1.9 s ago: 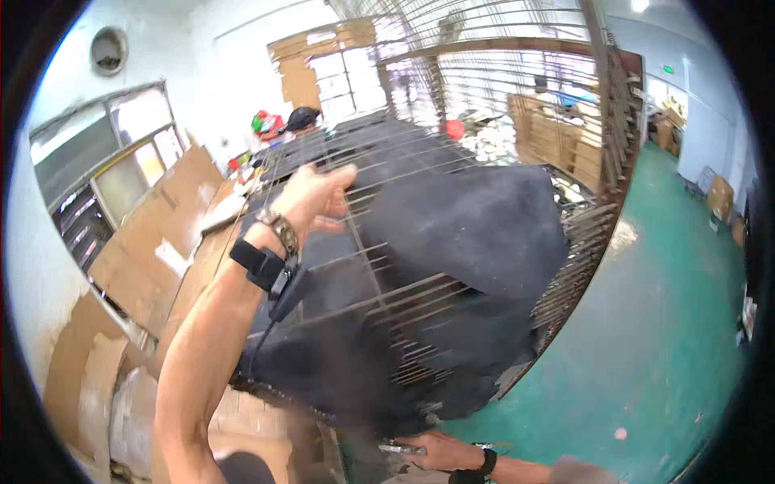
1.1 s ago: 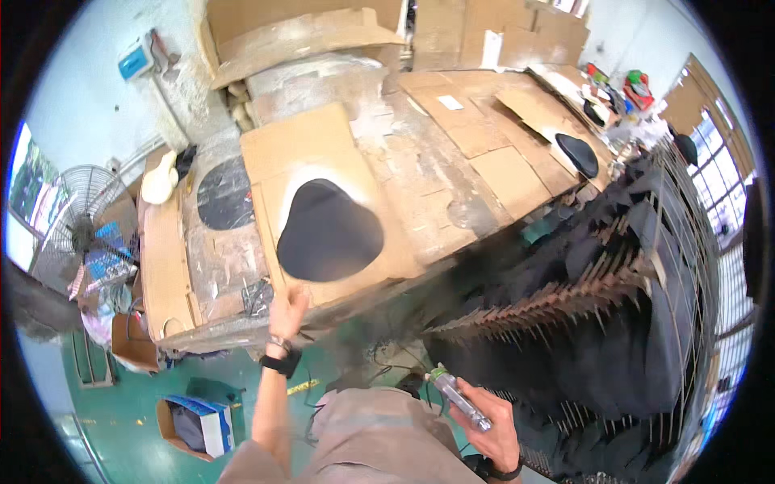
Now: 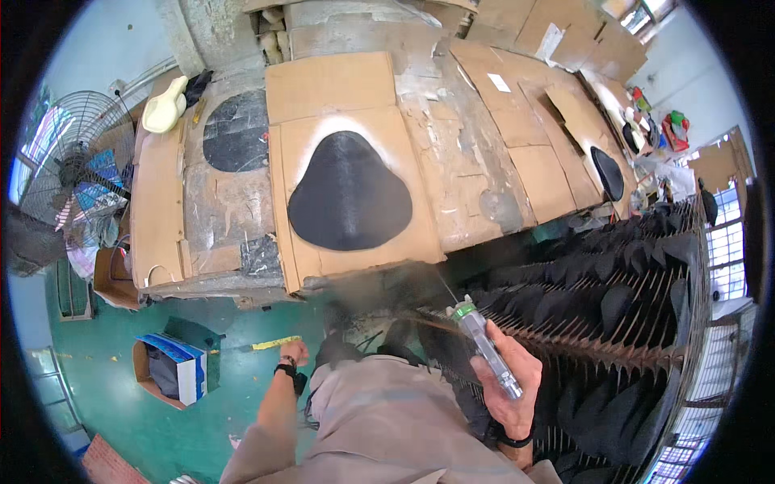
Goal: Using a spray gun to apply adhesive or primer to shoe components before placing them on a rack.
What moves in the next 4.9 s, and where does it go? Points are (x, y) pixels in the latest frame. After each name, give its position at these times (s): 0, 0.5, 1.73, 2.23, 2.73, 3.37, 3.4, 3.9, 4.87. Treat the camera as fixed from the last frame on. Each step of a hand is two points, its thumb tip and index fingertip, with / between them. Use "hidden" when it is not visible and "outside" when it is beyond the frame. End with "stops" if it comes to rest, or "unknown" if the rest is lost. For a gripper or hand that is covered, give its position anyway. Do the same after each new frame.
silver spray gun with green collar: (486, 347) (498, 353) (484, 343) (472, 368) (495, 371) (489, 368) (484, 373) (439, 403) (462, 403)
left hand: (302, 344)/(305, 344) (297, 344)/(300, 341) (303, 340)/(306, 341) (306, 341)/(310, 342) (299, 339)/(303, 337) (306, 249)/(298, 244) (305, 236)/(295, 229) (298, 216)/(295, 211) unknown
right hand: (475, 362)/(491, 322) (491, 370)/(503, 333) (476, 360)/(489, 320) (482, 384)/(479, 340) (494, 386)/(501, 349) (476, 390)/(487, 355) (478, 390)/(491, 356) (429, 413)/(445, 384) (456, 403)/(471, 391)

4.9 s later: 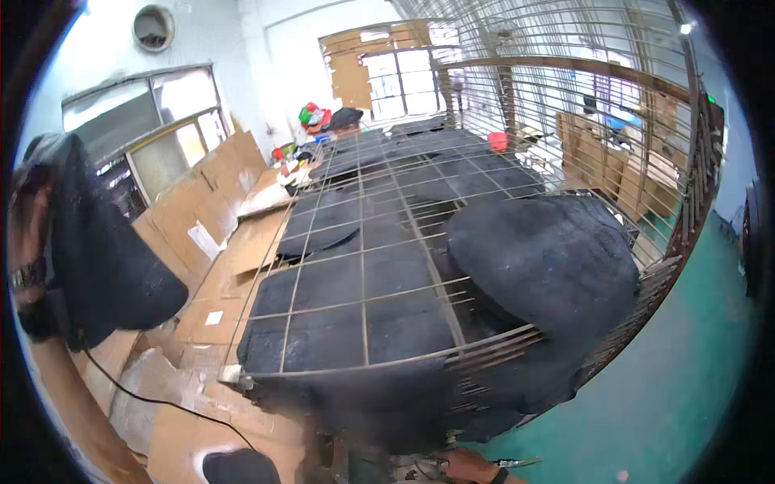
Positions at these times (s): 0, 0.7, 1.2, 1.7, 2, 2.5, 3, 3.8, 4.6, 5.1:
silver spray gun with green collar: (438, 461) (417, 469) (399, 474) outside outside outside (277, 476) (281, 478) outside outside
black saddle-shaped fabric piece: (97, 248) (470, 148) (198, 274) hidden hidden hidden hidden hidden hidden hidden
right hand: (436, 467)/(428, 451) (449, 459)/(447, 448) (407, 481)/(396, 468) outside outside outside/(252, 483) outside/(263, 471) outside/(268, 469) outside outside

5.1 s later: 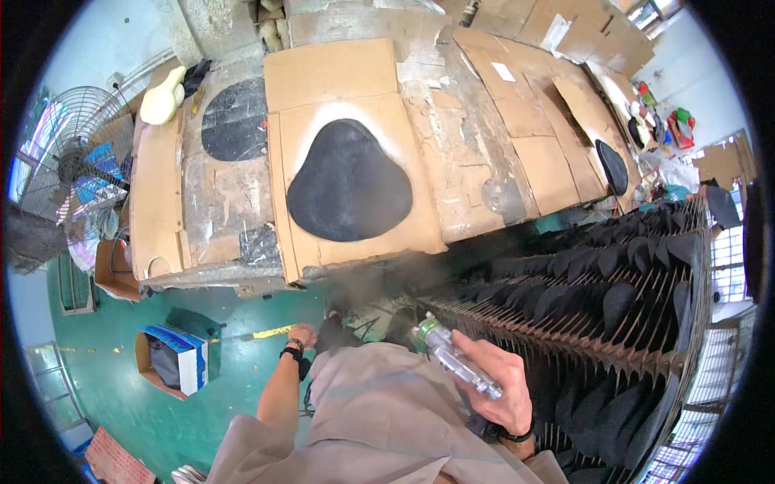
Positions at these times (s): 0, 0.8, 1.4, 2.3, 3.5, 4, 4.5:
silver spray gun with green collar: (458, 357) (487, 341) (489, 332) (500, 341) (472, 360) (482, 356) (480, 364)
black saddle-shaped fabric piece: (349, 184) (349, 184) (349, 184) (349, 184) (346, 184) (456, 84) hidden
left hand: (309, 329)/(314, 329) (310, 325)/(317, 324) (314, 328)/(316, 333) (312, 242)/(307, 235) (306, 215)/(300, 216) (391, 50)/(398, 43) unknown
right hand: (457, 376)/(459, 335) (478, 357)/(487, 317) (477, 350)/(493, 308) (485, 358)/(503, 323) (463, 374)/(479, 340) (473, 373)/(491, 344) (468, 375)/(487, 348)

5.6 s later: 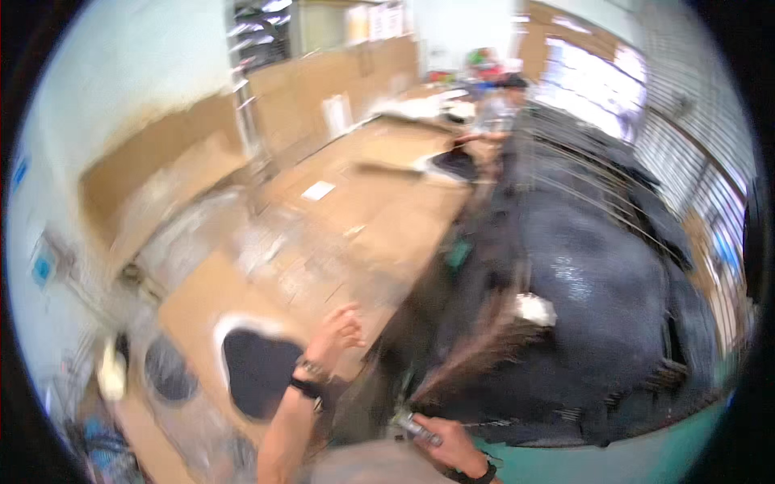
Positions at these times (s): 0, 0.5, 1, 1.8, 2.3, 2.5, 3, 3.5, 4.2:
silver spray gun with green collar: (418, 430) (386, 444) (370, 442) (338, 438) (366, 414) (380, 434) (349, 425) (366, 436) (368, 448)
left hand: (349, 316)/(357, 307) outside (321, 479)/(327, 479) outside (307, 445)/(305, 441) (319, 459)/(320, 457) outside (330, 480)/(333, 477) (332, 475)/(337, 474)
right hand: (416, 441)/(415, 416) (395, 456)/(376, 431) (380, 449)/(356, 425) (352, 449)/(324, 424) (374, 426)/(357, 400) (390, 444)/(370, 418) (370, 441)/(330, 411) (380, 449)/(349, 424) (379, 456)/(357, 432)

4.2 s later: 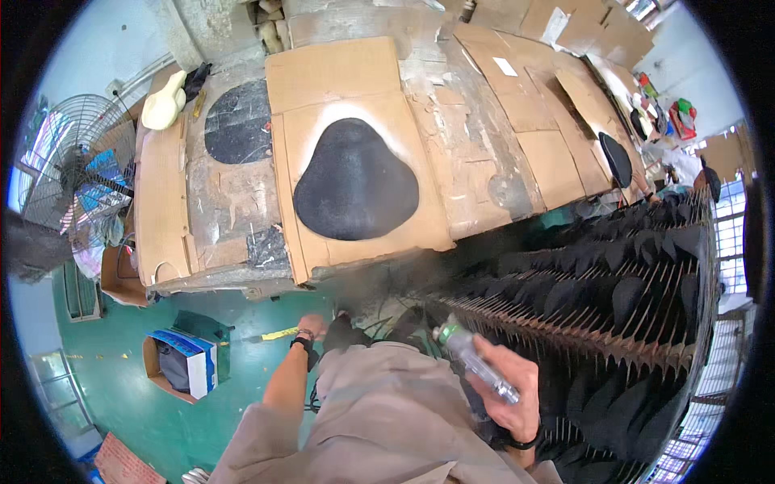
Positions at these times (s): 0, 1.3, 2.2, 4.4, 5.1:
silver spray gun with green collar: (476, 361) (493, 379) (478, 380) (455, 348) (502, 359)
black saddle-shaped fabric piece: (355, 183) (379, 172) (673, 122) hidden hidden
left hand: (323, 319)/(327, 320) (325, 168)/(324, 167) unknown
right hand: (476, 374)/(482, 339) (485, 391)/(499, 360) (472, 392)/(484, 376) (454, 366)/(461, 326) (495, 374)/(506, 338)

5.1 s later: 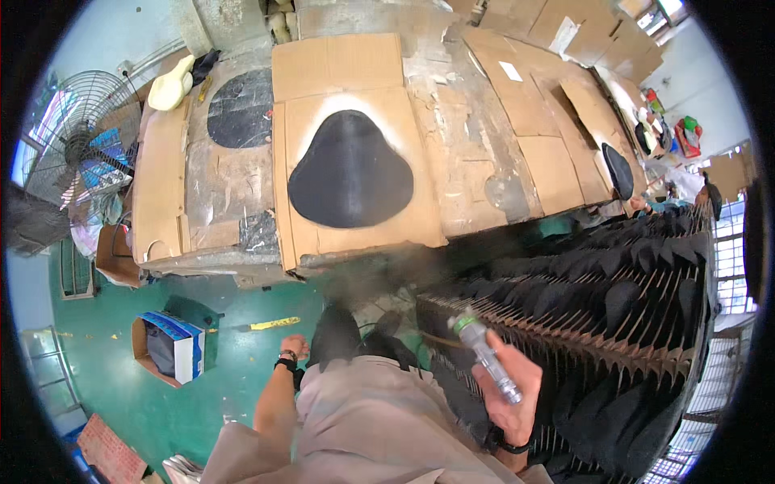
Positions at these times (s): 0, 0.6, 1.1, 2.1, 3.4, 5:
silver spray gun with green collar: (486, 357) (438, 328) (446, 322) (454, 333) (482, 321) (465, 367)
black saddle-shaped fabric piece: (350, 173) (350, 173) (350, 173) (350, 173) (350, 173) (387, 175)
left hand: (302, 339)/(306, 340) (291, 319)/(295, 318) (287, 312)/(293, 315) (297, 312)/(302, 311) (304, 318)/(301, 320) (312, 198)/(310, 193)
right hand: (478, 373)/(491, 335) (431, 345)/(443, 305) (438, 337)/(455, 301) (442, 351)/(459, 307) (466, 335)/(486, 302) (441, 381)/(460, 354)

